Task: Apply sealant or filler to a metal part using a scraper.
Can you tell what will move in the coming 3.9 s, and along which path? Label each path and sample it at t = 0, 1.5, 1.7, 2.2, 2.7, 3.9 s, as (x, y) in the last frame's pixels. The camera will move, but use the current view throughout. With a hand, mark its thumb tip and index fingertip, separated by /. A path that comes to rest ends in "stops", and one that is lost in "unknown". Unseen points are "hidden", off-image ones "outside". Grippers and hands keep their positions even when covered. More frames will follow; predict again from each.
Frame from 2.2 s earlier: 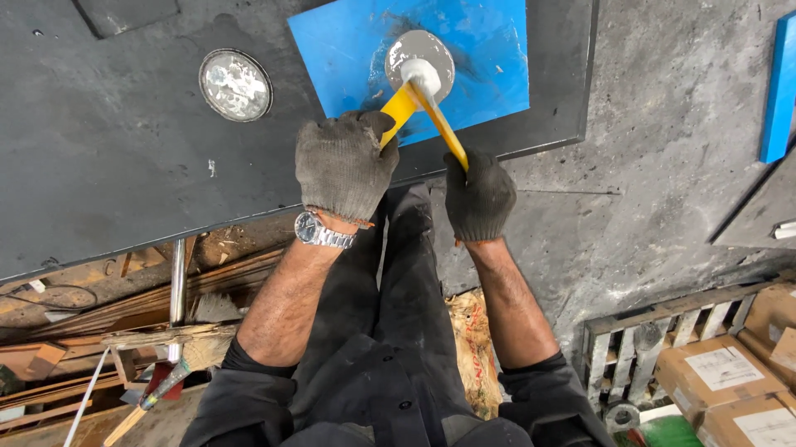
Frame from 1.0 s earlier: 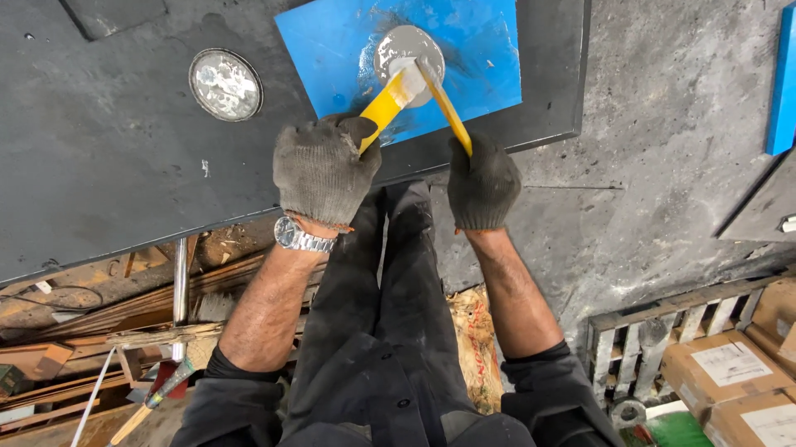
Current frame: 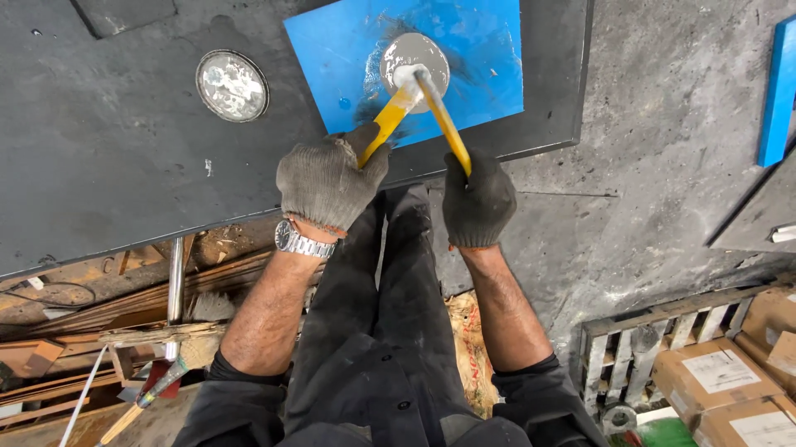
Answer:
left hand: (385, 144)/(375, 126) (384, 145)/(373, 134) (378, 147)/(369, 137) (376, 149)/(369, 136) (370, 158)/(364, 145) (377, 149)/(359, 150)

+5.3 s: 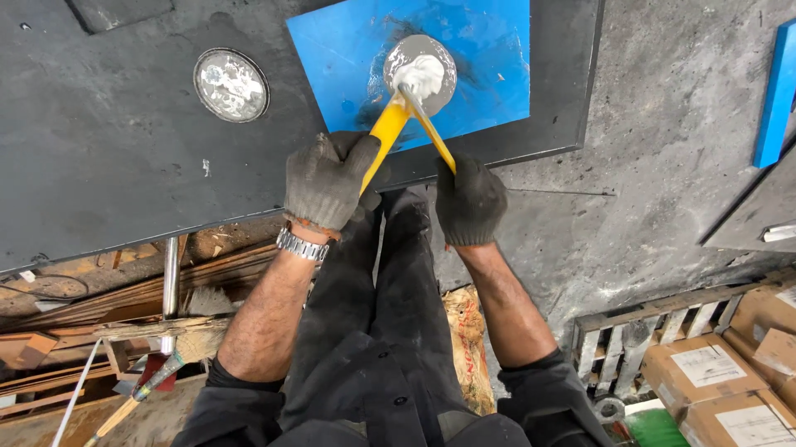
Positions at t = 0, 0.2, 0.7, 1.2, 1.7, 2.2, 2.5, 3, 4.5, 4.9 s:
yellow scraper: (384, 135) (384, 137) (384, 134) (383, 138) (377, 139) (378, 146) (370, 150) (365, 144) (365, 141) (374, 137)
yellow scraper: (430, 130) (441, 123) (446, 120) (432, 137) (457, 128) (427, 140) (440, 123) (448, 126) (407, 137) (425, 120)
left hand: (377, 137)/(379, 153) (370, 139)/(377, 151) (372, 142)/(365, 154) (368, 143)/(374, 151) (360, 149)/(369, 152) (356, 151)/(369, 163) (348, 156)/(375, 168) (344, 153)/(351, 165) (361, 155)/(353, 157) (359, 162)/(356, 161)
right hand: (440, 160)/(453, 156) (447, 159)/(459, 155) (452, 158)/(465, 154) (443, 164)/(455, 159) (459, 160)/(475, 158) (442, 164)/(457, 159) (448, 156)/(462, 151) (459, 157)/(474, 151) (433, 168)/(439, 155) (444, 148)/(451, 139)

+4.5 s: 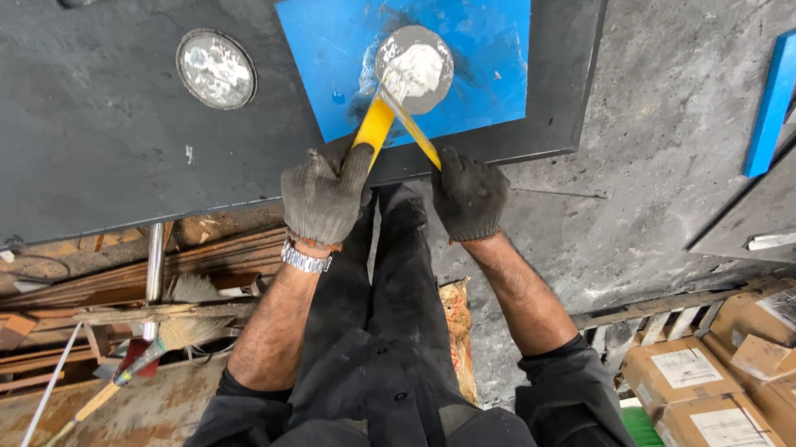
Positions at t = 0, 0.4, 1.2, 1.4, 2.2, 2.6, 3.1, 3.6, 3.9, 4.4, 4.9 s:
yellow scraper: (372, 133) (382, 129) (377, 126) (385, 122) (339, 139) (339, 141) (348, 145) (350, 147) (352, 145) (373, 151) (334, 184)
yellow scraper: (414, 130) (434, 115) (435, 130) (450, 111) (451, 107) (476, 104) (487, 108) (510, 87) (504, 78) (466, 122) (466, 122)
left hand: (367, 147)/(358, 149) (365, 154)/(360, 152) (367, 144)/(357, 130) (368, 146)/(355, 136) (329, 162)/(310, 154) (331, 162)/(322, 147) (338, 167)/(329, 153) (338, 169)/(329, 156) (340, 168)/(331, 155) (357, 180)/(369, 156) (338, 197)/(356, 186)
right hand: (437, 164)/(444, 151) (450, 144)/(457, 135) (444, 156)/(456, 151) (457, 146)/(469, 142) (458, 139)/(472, 130) (474, 139)/(490, 131) (510, 135)/(498, 148) (550, 89)/(549, 113) (550, 71)/(557, 87) (400, 202)/(395, 182) (374, 211)/(378, 185)

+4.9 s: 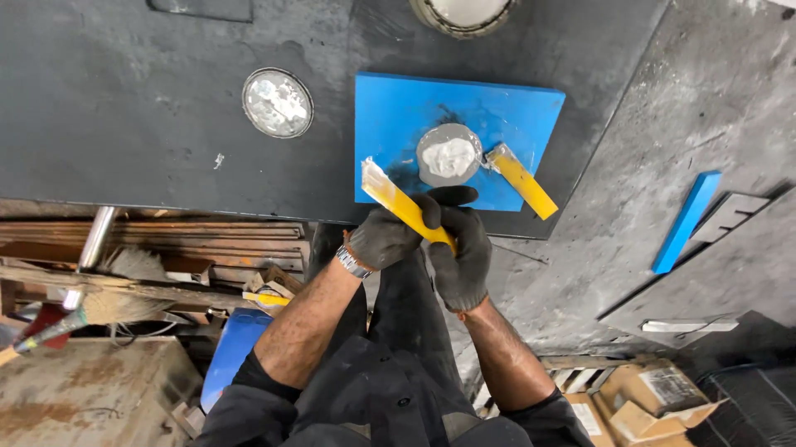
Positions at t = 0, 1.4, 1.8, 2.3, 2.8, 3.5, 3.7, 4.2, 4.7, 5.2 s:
yellow scraper: (405, 209) outside (487, 5) (507, 24) (541, 44) (493, 39) (495, 42) (491, 27) (503, 25) (483, 17)
left hand: (415, 223)/(431, 216) (426, 61)/outside (429, 53)/outside (424, 43)/outside (415, 41)/outside (487, 58)/(503, 35) (496, 71)/(499, 51) (498, 68)/(482, 63) (482, 58)/(496, 51) (486, 54)/(478, 49)
right hand: (431, 239)/(437, 217) (487, 4)/outside outside/(517, 7) (548, 34)/(539, 47) (596, 81)/(570, 121) (525, 65)/(498, 97) (521, 75)/(482, 94) (465, 117)/(507, 77) (511, 110)/(473, 116) (483, 112)/(478, 92)

